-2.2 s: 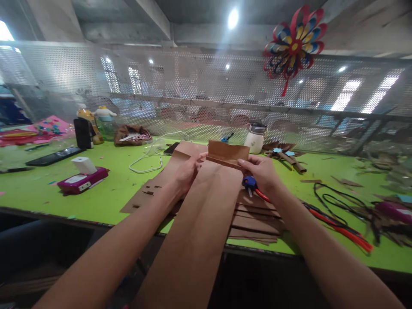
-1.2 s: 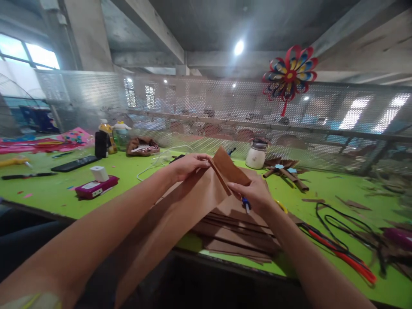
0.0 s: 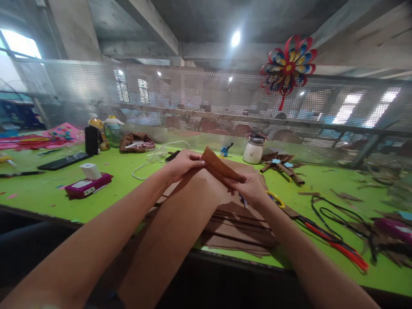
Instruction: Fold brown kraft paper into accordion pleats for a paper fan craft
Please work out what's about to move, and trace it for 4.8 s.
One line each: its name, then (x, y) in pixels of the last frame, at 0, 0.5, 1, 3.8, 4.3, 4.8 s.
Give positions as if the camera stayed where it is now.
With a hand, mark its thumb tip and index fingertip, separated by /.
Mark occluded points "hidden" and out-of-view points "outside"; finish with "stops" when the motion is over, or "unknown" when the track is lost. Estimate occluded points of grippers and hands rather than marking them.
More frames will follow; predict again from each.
long brown kraft paper strip: (182, 215) (192, 222) (220, 220) (315, 173) (219, 129) (223, 125)
left hand: (208, 165)/(210, 164) (206, 167)/(209, 166) (211, 172)/(213, 167) (223, 190)/(224, 187) (211, 181)/(215, 183) (206, 180)/(212, 181)
right hand: (224, 181)/(223, 184) (227, 178)/(229, 184) (235, 171)/(235, 173) unknown

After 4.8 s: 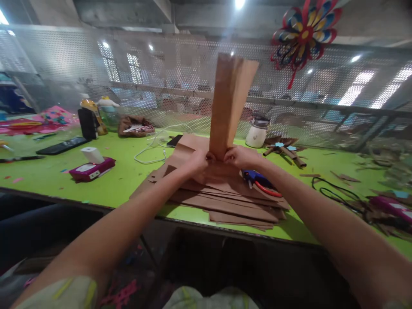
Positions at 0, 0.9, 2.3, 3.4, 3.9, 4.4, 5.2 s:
long brown kraft paper strip: (228, 105) (225, 153) (227, 157) (223, 159) (222, 159) stops
left hand: (209, 163)/(216, 164) (213, 177)/(209, 177) (220, 181)/(218, 186) (211, 184)/(211, 185) (205, 183)/(207, 184) (204, 185)/(205, 187) (206, 190)/(207, 191)

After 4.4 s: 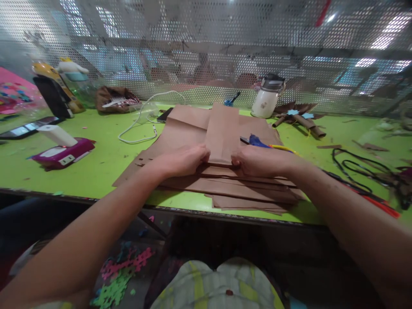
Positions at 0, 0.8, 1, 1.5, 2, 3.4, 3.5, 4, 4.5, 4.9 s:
long brown kraft paper strip: (223, 134) (221, 134) (220, 131) (219, 134) (215, 131) (220, 122) (221, 123) (215, 136) (221, 99) (246, 99)
left hand: (202, 165)/(203, 167) (205, 171)/(206, 172) (207, 172)/(210, 172) (207, 174)/(213, 172) (214, 175)/(208, 177) (202, 150)/(209, 152) (203, 144)/(208, 145) (221, 151)/(225, 143) (211, 122)/(211, 112) (211, 120)/(208, 113)
right hand: (241, 170)/(240, 171) (233, 180)/(239, 179) (229, 175)/(229, 173) (238, 180)/(242, 179) (238, 182)/(245, 178) (245, 142)/(231, 133) (250, 128)/(234, 124) (226, 122)/(219, 124) (224, 131)/(223, 128) (224, 139)/(231, 156)

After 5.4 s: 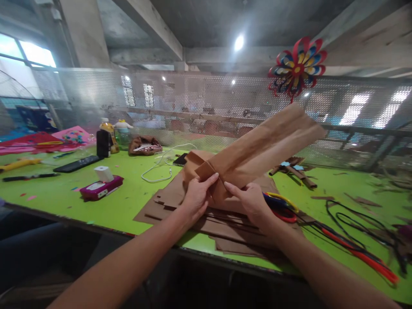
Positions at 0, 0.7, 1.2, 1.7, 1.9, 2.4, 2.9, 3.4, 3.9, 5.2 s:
long brown kraft paper strip: (257, 154) (234, 163) (233, 166) (230, 172) (228, 168) (220, 171) (220, 173) (222, 168) (222, 174) (221, 175)
left hand: (218, 175)/(217, 169) (214, 192)/(213, 189) (217, 193)/(214, 173) (215, 197)/(210, 177) (214, 199)/(211, 174) (213, 192)/(211, 189) (211, 191)/(212, 183) (215, 187)/(217, 181) (214, 188)/(217, 181) (211, 188)/(213, 184)
right hand: (225, 187)/(225, 188) (234, 198)/(234, 197) (234, 198)/(234, 196) (234, 202)/(231, 200) (233, 203)/(230, 201) (231, 189)/(234, 178) (232, 190)/(229, 185) (236, 186)/(230, 181) (240, 186)/(233, 181) (236, 188)/(233, 186)

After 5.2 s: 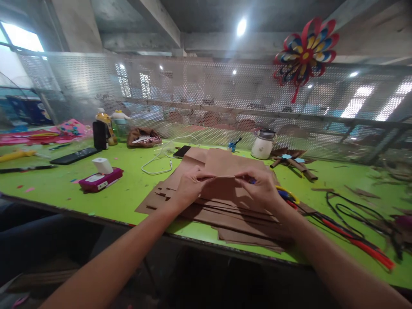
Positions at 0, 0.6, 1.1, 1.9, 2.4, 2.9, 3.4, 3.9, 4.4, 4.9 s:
long brown kraft paper strip: (223, 167) (224, 166) (225, 168) (222, 169) (221, 168) (227, 168) (232, 167) (238, 167) (238, 168) (234, 169)
left hand: (213, 180)/(215, 176) (218, 188)/(217, 186) (217, 190)/(217, 187) (220, 188)/(221, 186) (219, 187)/(213, 179) (217, 184)/(209, 175) (225, 188)/(226, 189) (231, 185)/(227, 189) (227, 187)/(222, 190) (228, 194)/(224, 199)
right hand: (238, 180)/(235, 178) (239, 190)/(235, 190) (239, 190)/(235, 190) (232, 194)/(230, 192) (229, 193)/(228, 191) (233, 190)/(235, 192) (231, 189)/(233, 193) (233, 186)/(237, 193) (232, 187)/(237, 193) (237, 197)/(236, 202)

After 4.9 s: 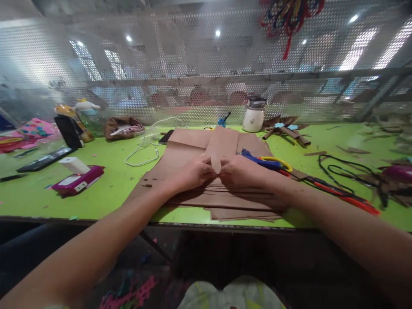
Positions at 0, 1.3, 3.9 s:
long brown kraft paper strip: (221, 148) (220, 150) (213, 154)
left hand: (217, 175)/(214, 180) (216, 179)/(214, 179) (203, 180)/(203, 176)

